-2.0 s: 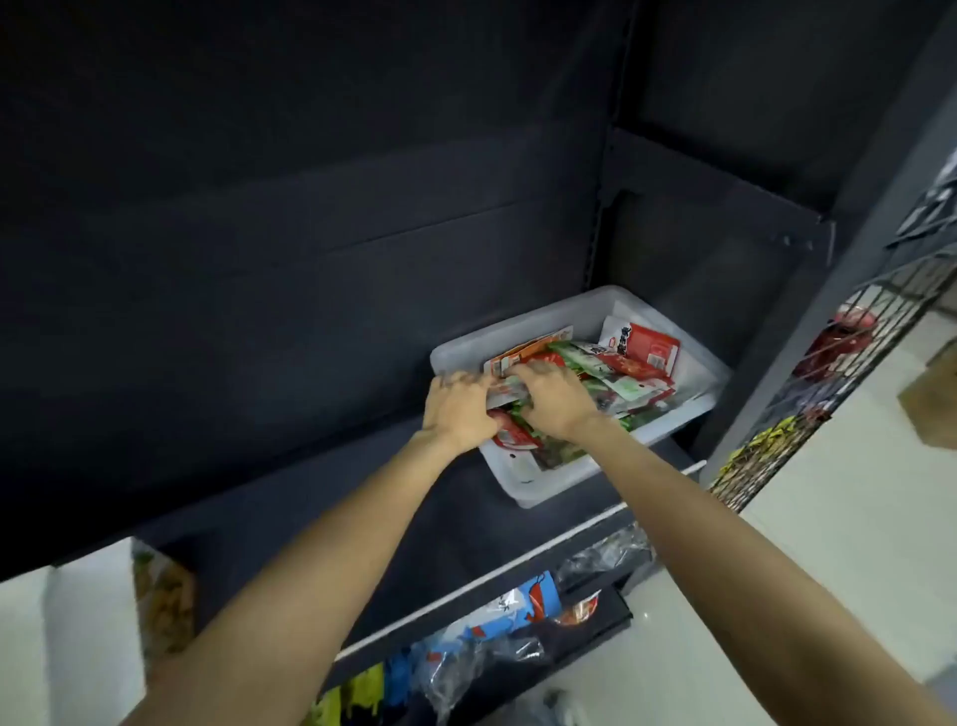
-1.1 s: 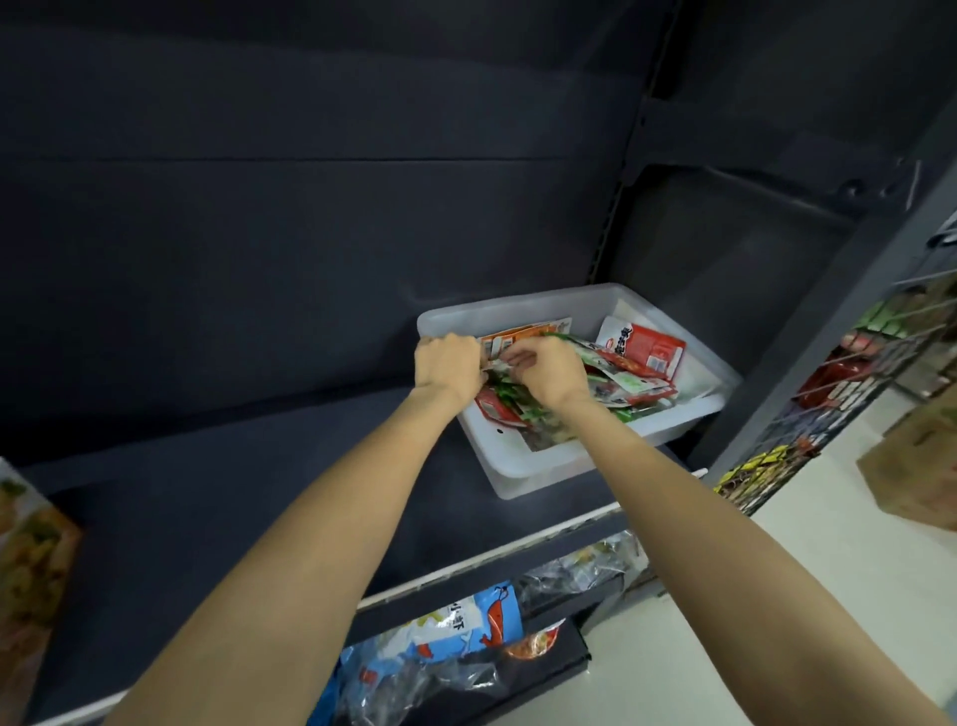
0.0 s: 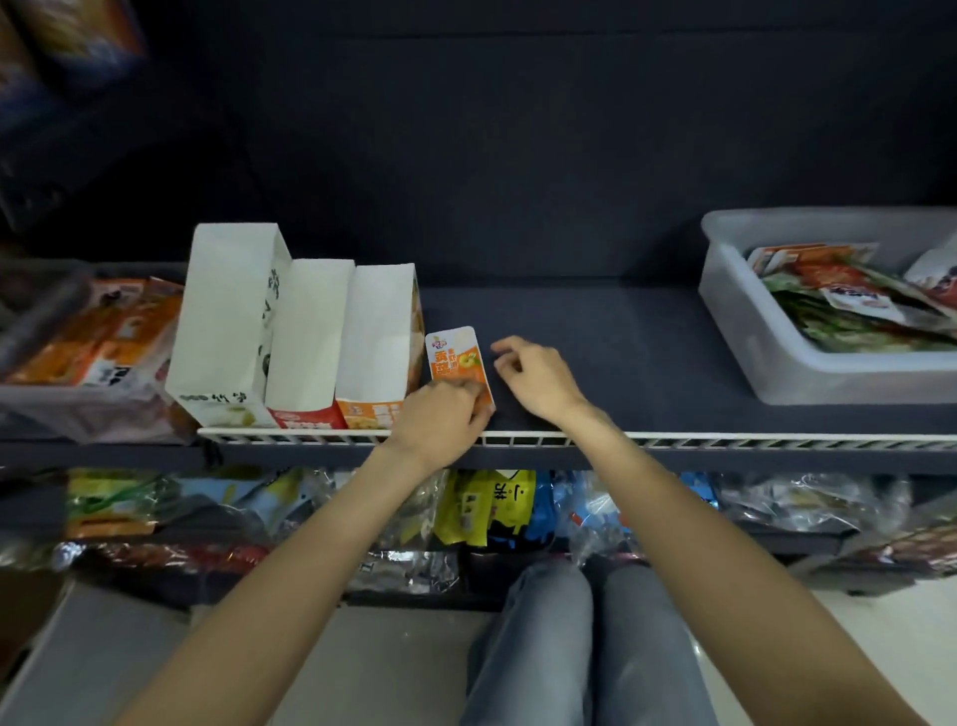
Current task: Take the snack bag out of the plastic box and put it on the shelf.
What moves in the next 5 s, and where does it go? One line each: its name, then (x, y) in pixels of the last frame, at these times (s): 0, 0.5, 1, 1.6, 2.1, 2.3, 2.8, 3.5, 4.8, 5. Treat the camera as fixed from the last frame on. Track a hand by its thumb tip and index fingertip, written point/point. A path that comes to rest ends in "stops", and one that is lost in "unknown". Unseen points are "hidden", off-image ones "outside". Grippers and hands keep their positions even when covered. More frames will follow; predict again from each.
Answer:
red and white konjac snack bag: (845, 289) (846, 287) (848, 285) (768, 229) (563, 374) (567, 384) (566, 402) stops
green panda snack bag: hidden hidden hidden hidden hidden hidden (827, 294) (886, 220) (702, 382) (702, 382)
red and white konjac snack bag: hidden hidden hidden hidden hidden hidden hidden hidden (781, 312) (791, 290)
left hand: (491, 397)/(484, 389) (717, 307)/(732, 292) (848, 297)/(841, 236) (759, 246)/(757, 234) (568, 383)/(549, 351) (565, 372)/(551, 346) (818, 291)/(845, 261) (860, 208)/(835, 228) (793, 312)/(802, 270) (791, 309)/(792, 253)
right hand: (502, 361)/(493, 345) (790, 285)/(775, 281) (852, 307)/(870, 273) (804, 232)/(832, 205) (574, 371)/(583, 349) (595, 353)/(610, 337) (836, 317)/(857, 283) (944, 250)/outside (791, 334)/(785, 304) (830, 282)/(813, 277)

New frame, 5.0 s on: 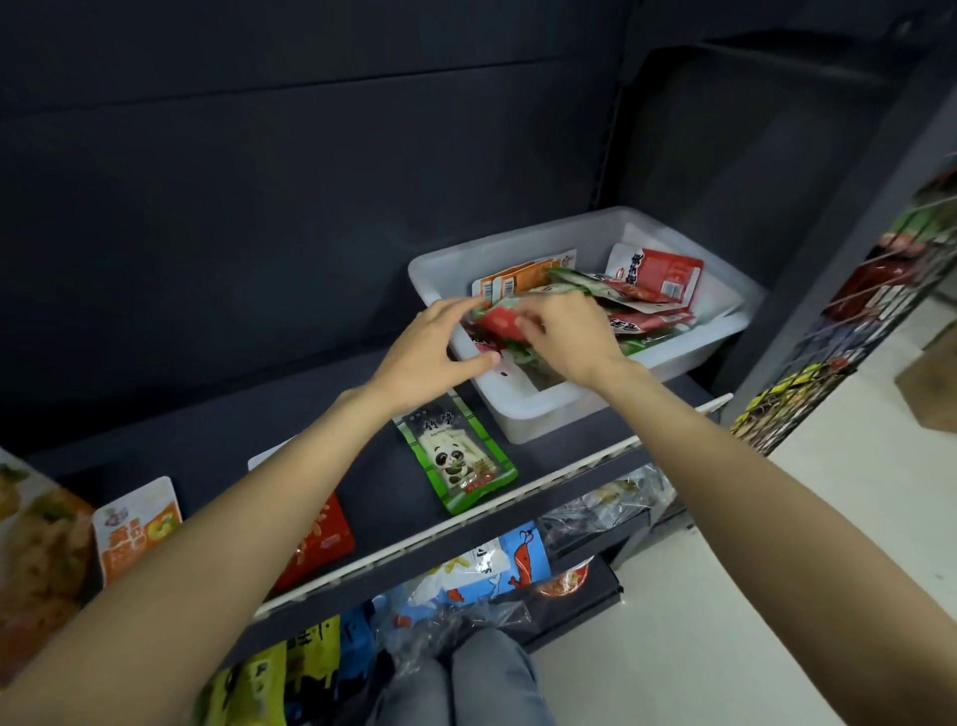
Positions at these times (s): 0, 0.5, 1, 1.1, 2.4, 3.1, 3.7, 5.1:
red and white konjac snack bag: (504, 323) (427, 284) (312, 419) (292, 421) stops
orange and white snack bag: (523, 278) hidden hidden hidden (517, 290) (355, 323) (186, 501) (132, 528)
left hand: (495, 353)/(483, 293) (382, 318)/(346, 274) (290, 448)/(268, 415) (313, 469)/(277, 429) (490, 277)/(487, 273) (352, 376)/(327, 325) (175, 540)/(149, 477) (509, 276)/(502, 269)
right hand: (524, 313)/(512, 309) (483, 271)/(465, 284) (320, 424)/(343, 411) (312, 421)/(337, 422) (542, 280)/(531, 279) (367, 351)/(371, 301) (202, 536)/(217, 483) (543, 267)/(537, 259)

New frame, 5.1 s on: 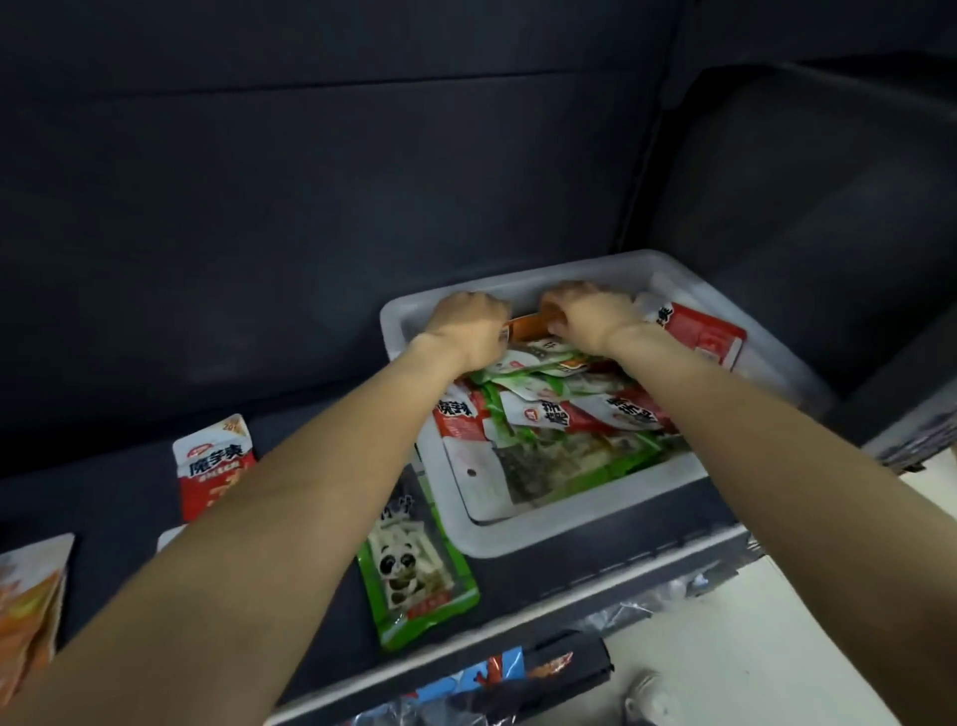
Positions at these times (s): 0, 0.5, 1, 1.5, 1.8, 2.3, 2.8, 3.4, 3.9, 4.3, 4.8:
orange and white snack bag: (531, 325) (468, 287) (114, 549) (31, 620) (11, 645) stops
green panda snack bag: hidden hidden hidden hidden hidden (560, 360) (559, 342) (366, 378) (387, 484) (395, 493) (395, 493)
left hand: (505, 327)/(498, 315) (388, 365)/(402, 377) (3, 719)/outside outside (20, 685)/(65, 616) (529, 360)/(529, 334) (545, 328)/(549, 325) (314, 420)/(282, 356) (371, 535)/(370, 493) (351, 451)/(372, 406) (566, 419)/(573, 370)
right hand: (548, 318)/(543, 305) (479, 374)/(517, 265) (38, 673)/(89, 560) (21, 724)/(52, 654) (203, 639)/(176, 643) (601, 364)/(587, 337) (575, 351)/(569, 317) (389, 404)/(417, 326) (392, 555)/(399, 528) (412, 522)/(393, 502) (593, 390)/(595, 365)

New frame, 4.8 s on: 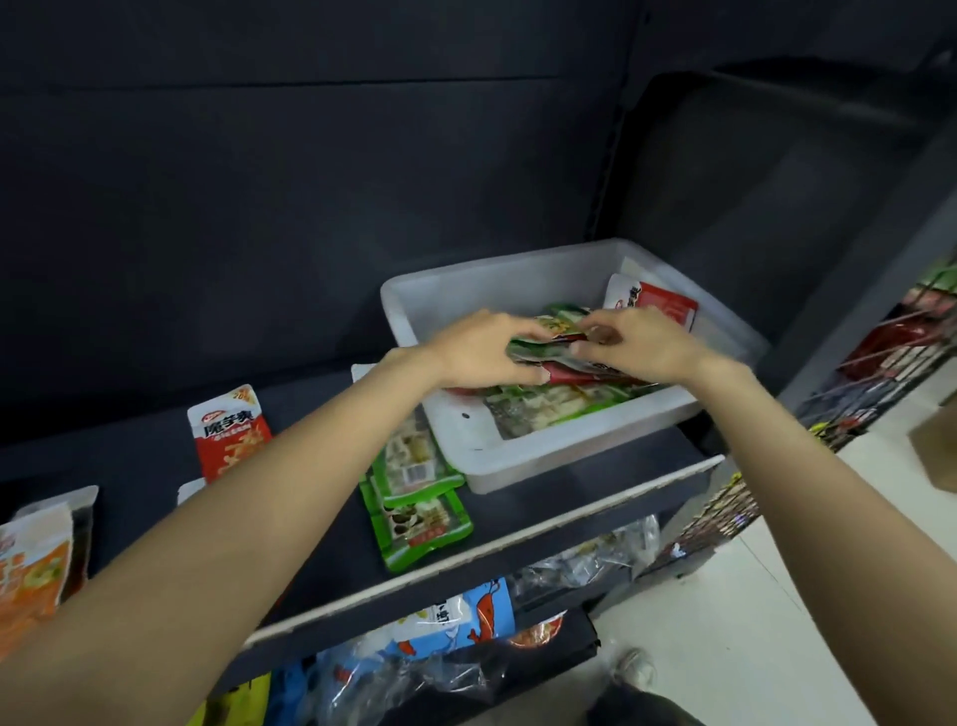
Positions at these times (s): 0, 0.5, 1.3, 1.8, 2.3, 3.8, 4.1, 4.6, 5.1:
red and white konjac snack bag: (556, 364) (580, 369) (493, 291) (214, 500) (218, 529) (191, 519) stops
red and white konjac snack bag: hidden hidden hidden hidden hidden (316, 464) (241, 548) (226, 560) (226, 560)
left hand: (546, 371)/(552, 333) (566, 379)/(581, 351) (474, 335)/(451, 282) (199, 555)/(172, 497) (257, 520)/(253, 474) (315, 510)/(282, 453) (231, 581)/(203, 532) (295, 443)/(311, 408) (503, 382)/(511, 347)
right hand: (569, 348)/(572, 331) (601, 392)/(580, 352) (529, 275)/(519, 273) (209, 517)/(235, 466) (282, 479)/(271, 450) (351, 463)/(363, 401) (269, 544)/(284, 494) (367, 427)/(344, 413) (512, 376)/(527, 347)

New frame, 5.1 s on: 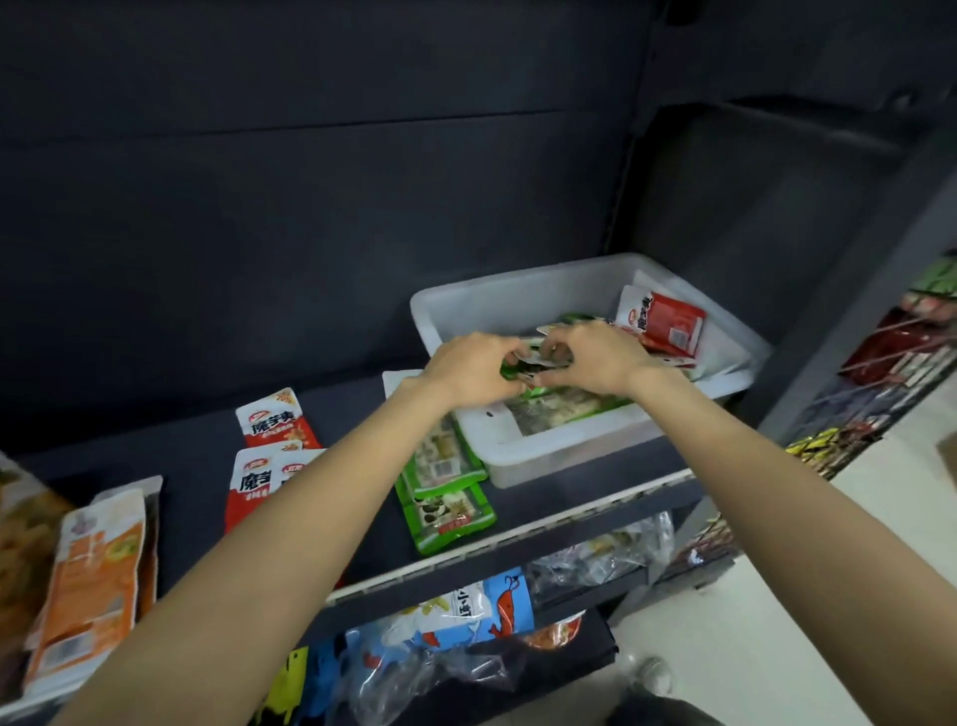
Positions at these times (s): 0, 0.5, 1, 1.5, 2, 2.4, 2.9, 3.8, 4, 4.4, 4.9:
green panda snack bag: (535, 359) (524, 328) (356, 466) (380, 489) (375, 539) stops
green panda snack bag: hidden hidden (563, 406) (563, 406) (557, 403) (540, 331) (362, 391) (437, 514) stops
green panda snack bag: hidden hidden hidden hidden hidden hidden hidden (509, 361) (524, 353) (502, 364) (547, 314)
left hand: (523, 385)/(529, 353) (484, 283)/(480, 287) (361, 460)/(348, 422) (383, 497)/(374, 476) (503, 426)/(500, 397) (510, 423)/(496, 375) (352, 428)/(327, 384) (426, 420)/(446, 407) (459, 390)/(466, 366) (452, 383)/(459, 366) (460, 352)/(443, 302)
right hand: (531, 379)/(545, 354) (540, 324)/(551, 323) (379, 473)/(397, 407) (408, 481)/(398, 448) (569, 416)/(542, 385) (579, 341)/(582, 323) (372, 422)/(400, 329) (553, 359)/(536, 353) (541, 368)/(537, 338) (501, 367)/(510, 357) (590, 266)/(571, 281)

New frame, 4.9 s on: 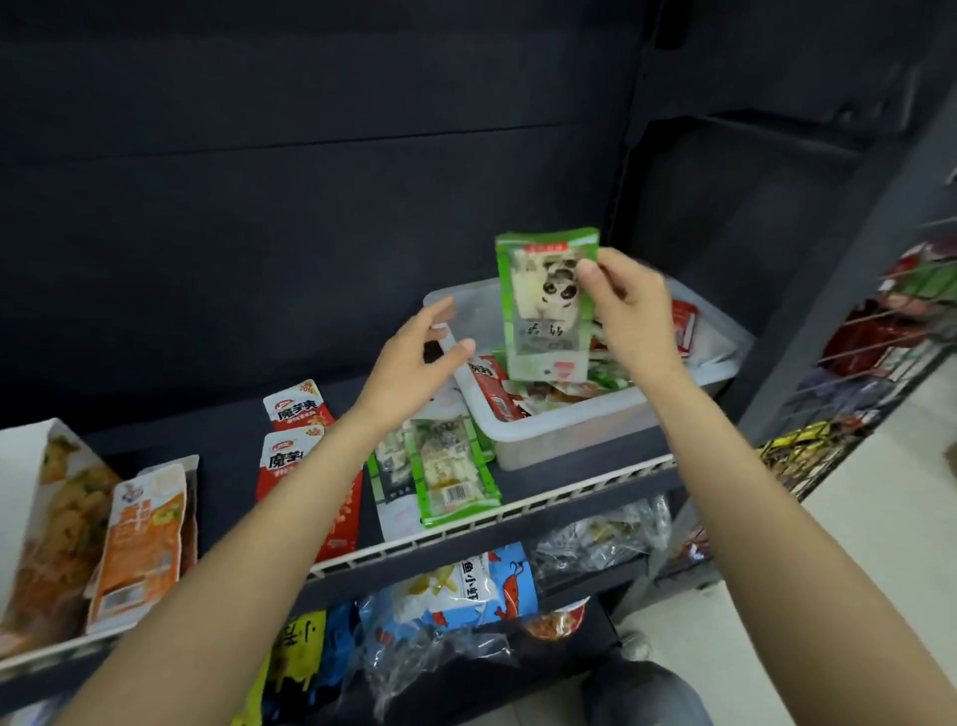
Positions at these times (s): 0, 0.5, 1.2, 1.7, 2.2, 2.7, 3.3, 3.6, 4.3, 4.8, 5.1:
green panda snack bag: (547, 304) (376, 425) (412, 454) stops
green panda snack bag: hidden hidden (522, 348) (562, 344) (537, 307) (344, 380) (398, 410) (394, 394) stops
green panda snack bag: hidden hidden hidden hidden hidden hidden hidden (515, 369) (519, 362) (529, 286) (431, 320)
left hand: (470, 338)/(454, 295) (361, 422)/(348, 391) (502, 344)/(514, 320) (556, 336)/(555, 336) (504, 268)/(508, 272) (396, 402)/(367, 351) (390, 460)/(397, 439) (374, 419)/(385, 398) (483, 369)/(474, 346) (472, 330)/(458, 308) (394, 320)/(374, 308)
right hand: (584, 260)/(568, 274) (378, 422)/(386, 348) (552, 373)/(555, 356) (576, 333)/(579, 331) (568, 339)/(566, 311) (431, 345)/(424, 341) (420, 422)/(424, 386) (410, 427)/(386, 386) (523, 353)/(525, 343) (578, 243)/(574, 253) (464, 336)/(475, 276)

